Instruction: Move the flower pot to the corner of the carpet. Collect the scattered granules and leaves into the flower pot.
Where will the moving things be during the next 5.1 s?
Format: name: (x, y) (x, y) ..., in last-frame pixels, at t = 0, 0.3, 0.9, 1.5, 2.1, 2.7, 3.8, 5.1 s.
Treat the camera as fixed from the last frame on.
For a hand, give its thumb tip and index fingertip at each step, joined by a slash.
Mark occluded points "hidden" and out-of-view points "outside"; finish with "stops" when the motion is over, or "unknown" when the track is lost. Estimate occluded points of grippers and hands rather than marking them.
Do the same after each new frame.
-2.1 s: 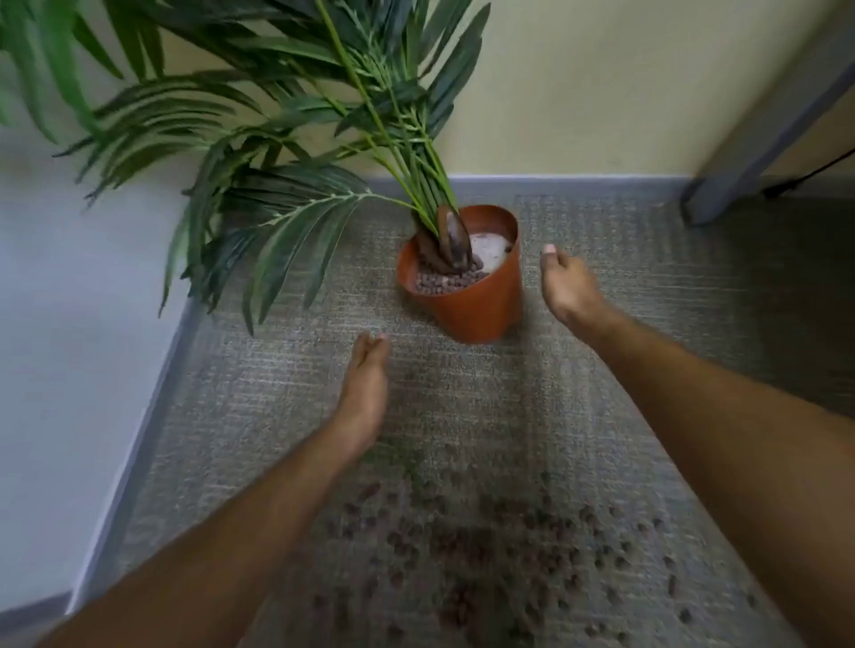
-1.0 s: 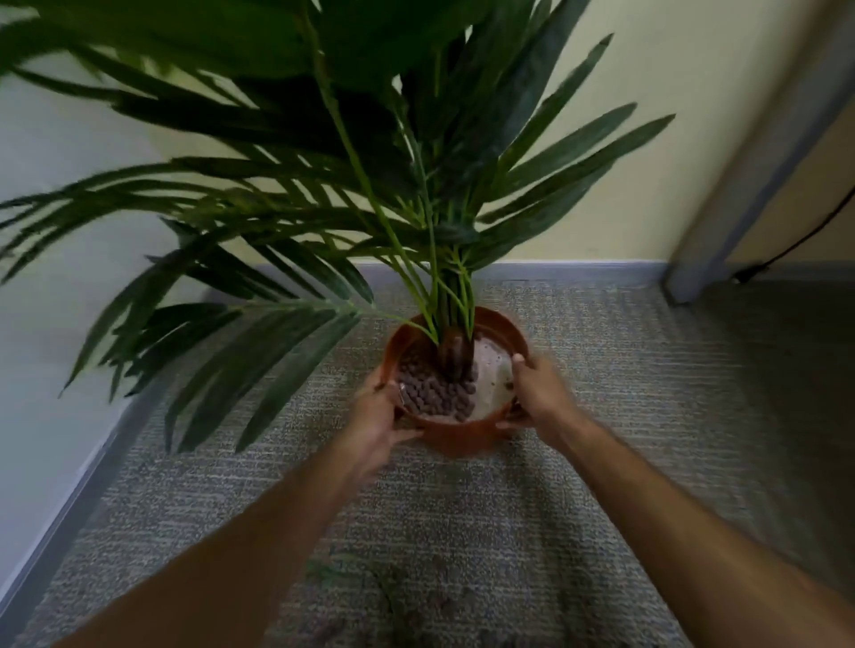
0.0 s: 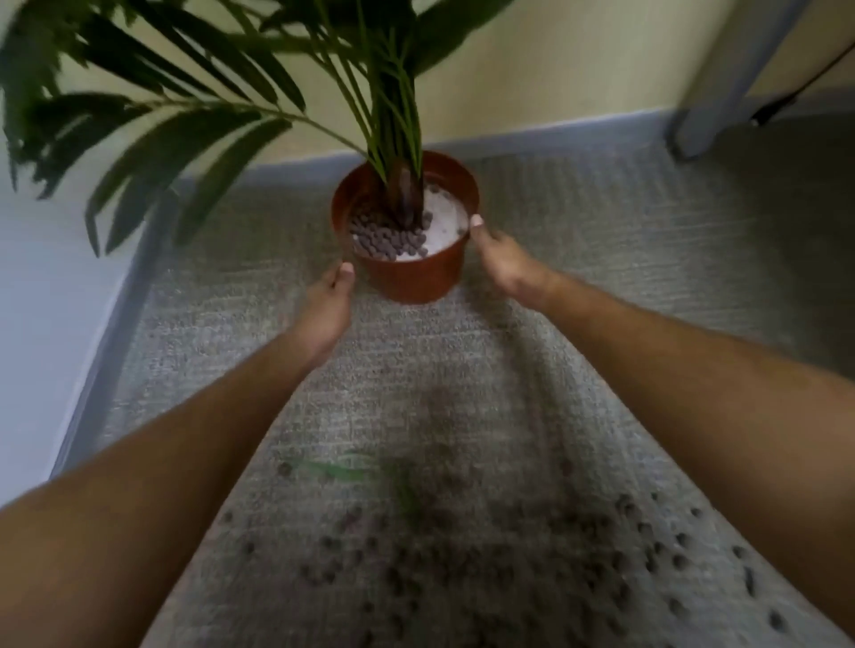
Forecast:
loose green leaf: (403, 492) (403, 492) (381, 503) (400, 534) (430, 548) (488, 567) (453, 196) (430, 217)
brown clay granules: (494, 561) (494, 561) (553, 591) (548, 579) (542, 565) (530, 539) (367, 311) (501, 577)
left hand: (353, 268)/(349, 264) (403, 400)/(396, 364) (480, 590)/(463, 508) (504, 597)/(492, 517) (518, 568)/(535, 558) (517, 512)/(518, 494) (367, 287)/(374, 290) (377, 623)/(316, 607)
right hand: (470, 223)/(471, 238) (508, 359)/(519, 346) (615, 602)/(637, 513) (591, 612)/(573, 521) (560, 571)/(540, 559) (525, 570)/(504, 534) (440, 222)/(448, 221) (678, 601)/(722, 540)

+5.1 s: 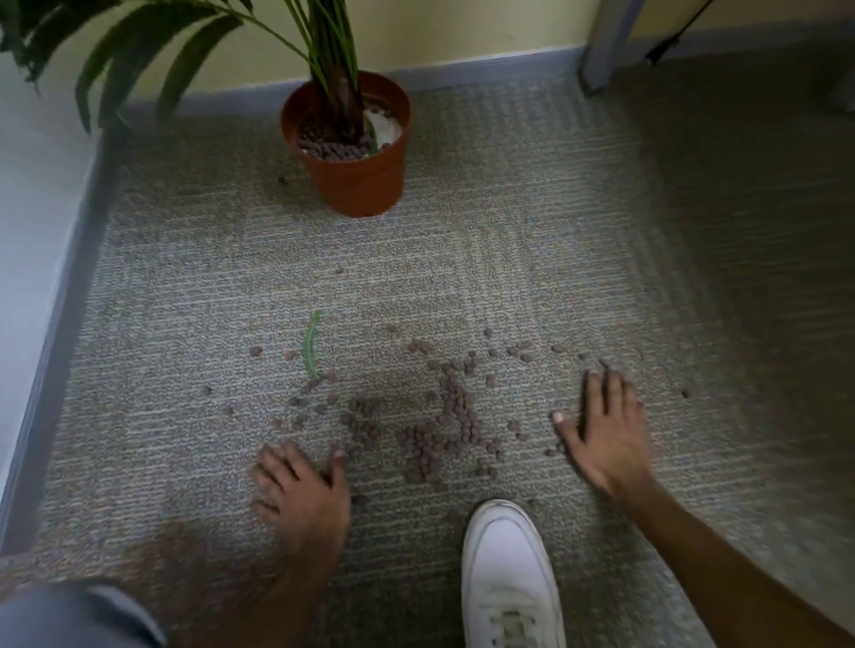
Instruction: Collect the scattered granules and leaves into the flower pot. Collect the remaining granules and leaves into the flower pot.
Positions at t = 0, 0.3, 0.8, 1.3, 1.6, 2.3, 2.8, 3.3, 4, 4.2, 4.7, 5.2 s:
brown clay granules: (438, 421) (442, 425) (433, 435) (425, 426) (426, 408) (422, 352) (370, 183) (355, 147) (458, 381) stops
left hand: (340, 454)/(289, 454) (421, 440)/(379, 389) (447, 484)/(400, 395) (418, 445)/(407, 405) (419, 437)/(416, 415) (399, 341)/(403, 332) (338, 171)/(345, 164) (308, 113)/(318, 119) (266, 290)/(261, 287) (252, 345)/(229, 323) (248, 338)/(232, 314) (250, 340)/(232, 314)
right hand: (561, 409)/(597, 373) (470, 435)/(484, 379) (435, 463)/(440, 388) (428, 442)/(414, 397) (422, 436)/(412, 410) (409, 321)/(397, 330) (358, 151)/(351, 156) (365, 114)/(346, 104) (346, 182)/(333, 185) (336, 250)/(329, 257) (287, 233)/(282, 207) (244, 183)/(272, 145)

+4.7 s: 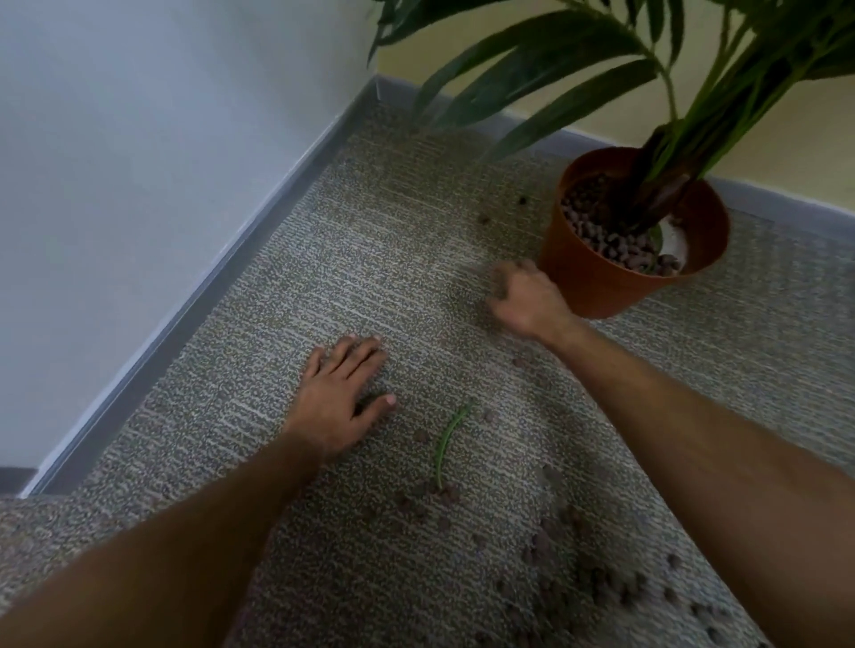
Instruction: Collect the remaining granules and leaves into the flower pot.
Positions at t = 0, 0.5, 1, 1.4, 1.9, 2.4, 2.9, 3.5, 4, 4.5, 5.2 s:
thin curved green leaf: (446, 442) (446, 442) (446, 442) (446, 442) (446, 442) (446, 442) (440, 482) (439, 489) (427, 518) (448, 526) (675, 233)
brown clay granules: (588, 575) (588, 575) (588, 575) (588, 575) (588, 575) (588, 575) (588, 575) (450, 488) (433, 493) (449, 519) (581, 631)
left hand: (390, 393)/(384, 349) (390, 394)/(384, 349) (390, 398)/(385, 350) (390, 397)/(384, 353) (390, 396)/(384, 354) (393, 404)/(385, 352) (418, 474)/(427, 433) (436, 548)/(430, 465) (427, 529)/(430, 498) (436, 524)/(436, 508) (645, 304)/(646, 295)
right hand: (489, 295)/(496, 261) (468, 214)/(515, 186) (473, 217)/(478, 206) (477, 238)/(471, 244) (612, 222)/(602, 219) (527, 365)/(553, 334) (454, 481)/(446, 446) (460, 523)/(454, 458) (432, 532)/(421, 500) (449, 549)/(435, 528) (706, 263)/(695, 237)

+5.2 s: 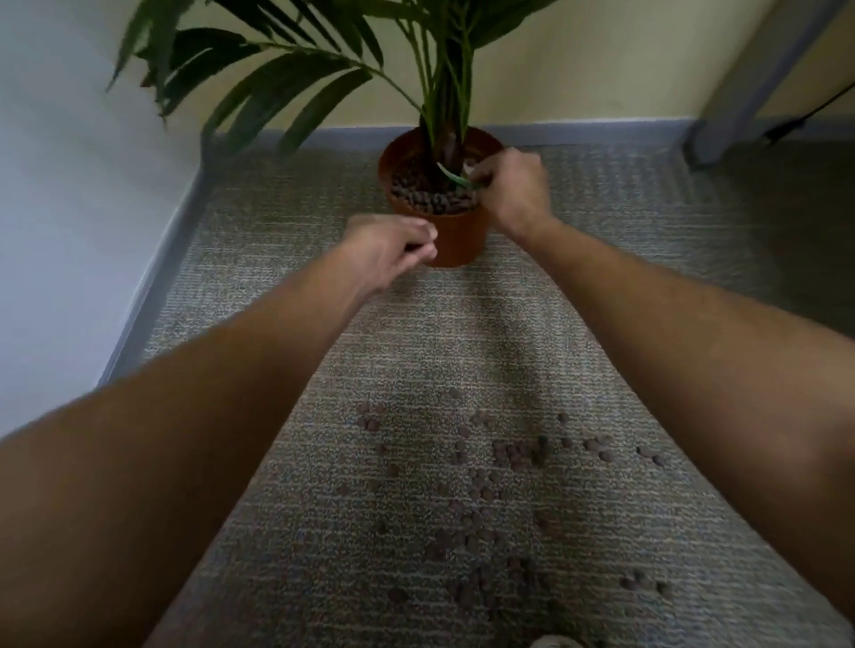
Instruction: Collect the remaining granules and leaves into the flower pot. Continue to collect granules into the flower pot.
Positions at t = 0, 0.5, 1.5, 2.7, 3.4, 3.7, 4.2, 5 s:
thin curved green leaf: (457, 176) (479, 202) stops
brown clay granules: (494, 488) (494, 488) (522, 546) (501, 525) (497, 495) (469, 487) (416, 355) (429, 201)
left hand: (437, 233)/(434, 226) (445, 199)/(444, 187) (531, 566)/(513, 482) (504, 540)/(498, 530) (479, 524)/(493, 507) (468, 493)/(490, 486) (434, 343)/(443, 328) (422, 172)/(426, 172)
right hand: (483, 190)/(471, 174) (576, 273)/(555, 251) (570, 577)/(594, 513) (515, 557)/(503, 513) (496, 536)/(491, 507) (495, 503)/(492, 487) (497, 315)/(497, 311) (492, 146)/(469, 140)

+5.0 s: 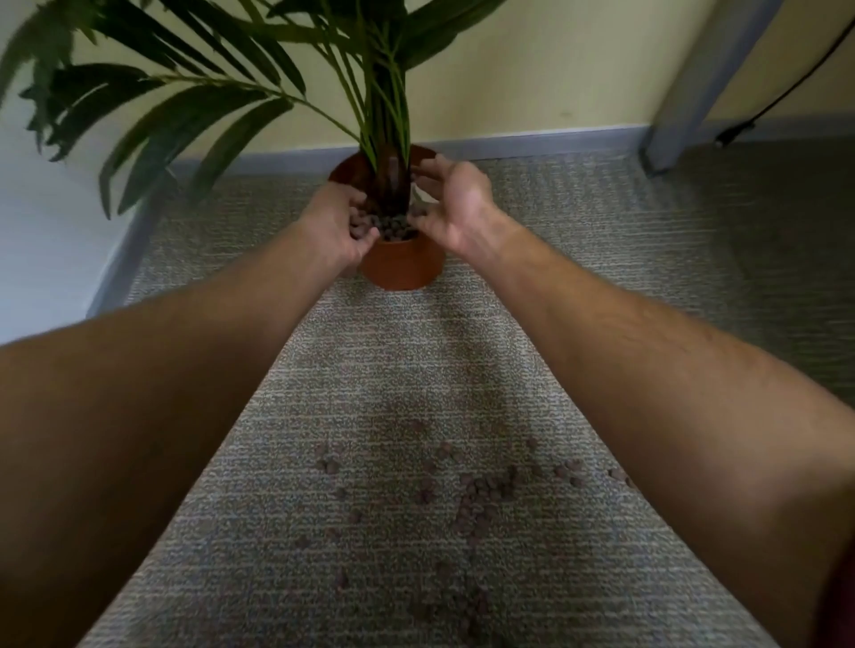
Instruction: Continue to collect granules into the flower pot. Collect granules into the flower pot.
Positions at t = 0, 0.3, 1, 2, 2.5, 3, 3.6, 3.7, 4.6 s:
brown clay granules: (374, 227) (475, 501) (475, 501) (475, 501) (475, 501) (478, 499) (465, 535) (468, 538) (459, 558)
left hand: (362, 198)/(365, 200) (349, 146)/(378, 173) (355, 472)/(320, 435) outside/(509, 635) outside/(510, 647) (483, 609)/(477, 525) (442, 608)/(411, 494) (462, 625)/(441, 506) (436, 598)/(416, 506)
right hand: (433, 168)/(407, 164) (438, 170)/(407, 151) (657, 501)/(699, 479) (717, 538)/(698, 518) (564, 503)/(557, 465) (511, 507)/(522, 446) (491, 566)/(506, 488) (465, 584)/(470, 501) (497, 592)/(495, 509)

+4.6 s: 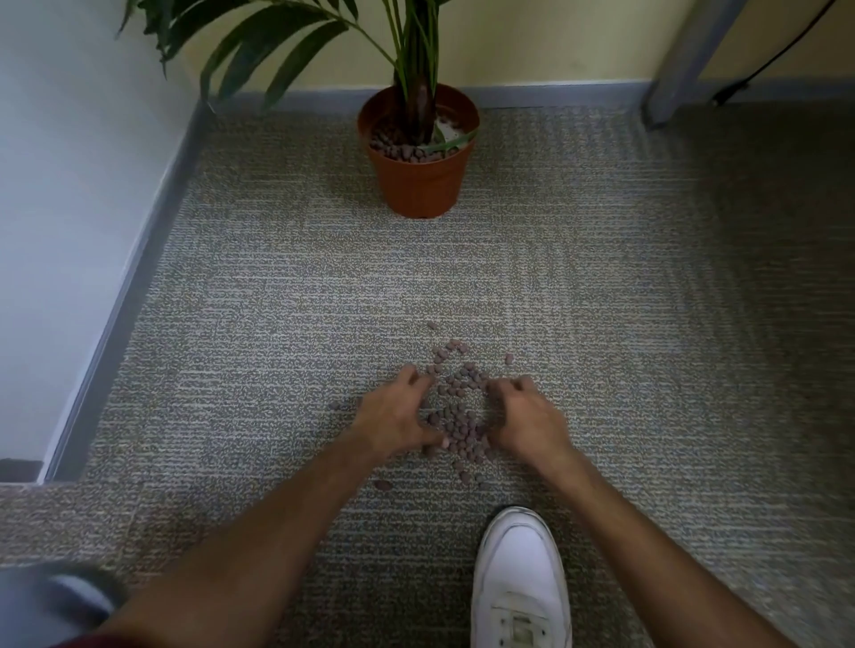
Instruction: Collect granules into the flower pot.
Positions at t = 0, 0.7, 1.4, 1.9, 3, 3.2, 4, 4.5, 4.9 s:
brown clay granules: (461, 425) (458, 411) (456, 396) (404, 266) (453, 371) (453, 371) (452, 403) (440, 399) (447, 432)
left hand: (442, 445)/(429, 383) (445, 424)/(449, 422) (442, 375)/(458, 384) (398, 249)/(415, 248) (365, 169)/(373, 182) (389, 307)/(369, 289) (441, 404)/(445, 385) (422, 388)/(430, 391) (409, 388)/(410, 372)
right hand: (490, 443)/(493, 385) (460, 426)/(450, 417) (463, 372)/(452, 385) (475, 250)/(465, 250) (489, 197)/(475, 197) (455, 321)/(463, 296) (460, 404)/(443, 370) (454, 403)/(436, 386) (456, 372)/(452, 362)

